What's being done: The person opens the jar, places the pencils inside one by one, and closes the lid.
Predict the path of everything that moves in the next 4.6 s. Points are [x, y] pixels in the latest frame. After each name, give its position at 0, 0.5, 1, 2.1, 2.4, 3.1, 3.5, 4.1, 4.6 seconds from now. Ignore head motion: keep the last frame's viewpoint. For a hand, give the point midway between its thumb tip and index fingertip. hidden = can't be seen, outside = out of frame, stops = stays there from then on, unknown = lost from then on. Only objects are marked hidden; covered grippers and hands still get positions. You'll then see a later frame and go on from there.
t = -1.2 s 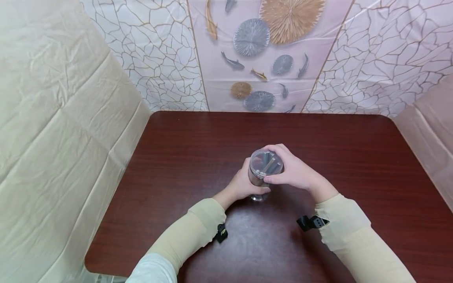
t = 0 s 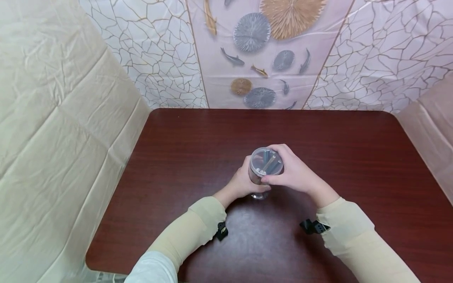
right hand: [268, 164] [277, 169] [277, 161] [270, 163] [265, 161] [261, 158] [267, 157] [262, 160] [261, 155]

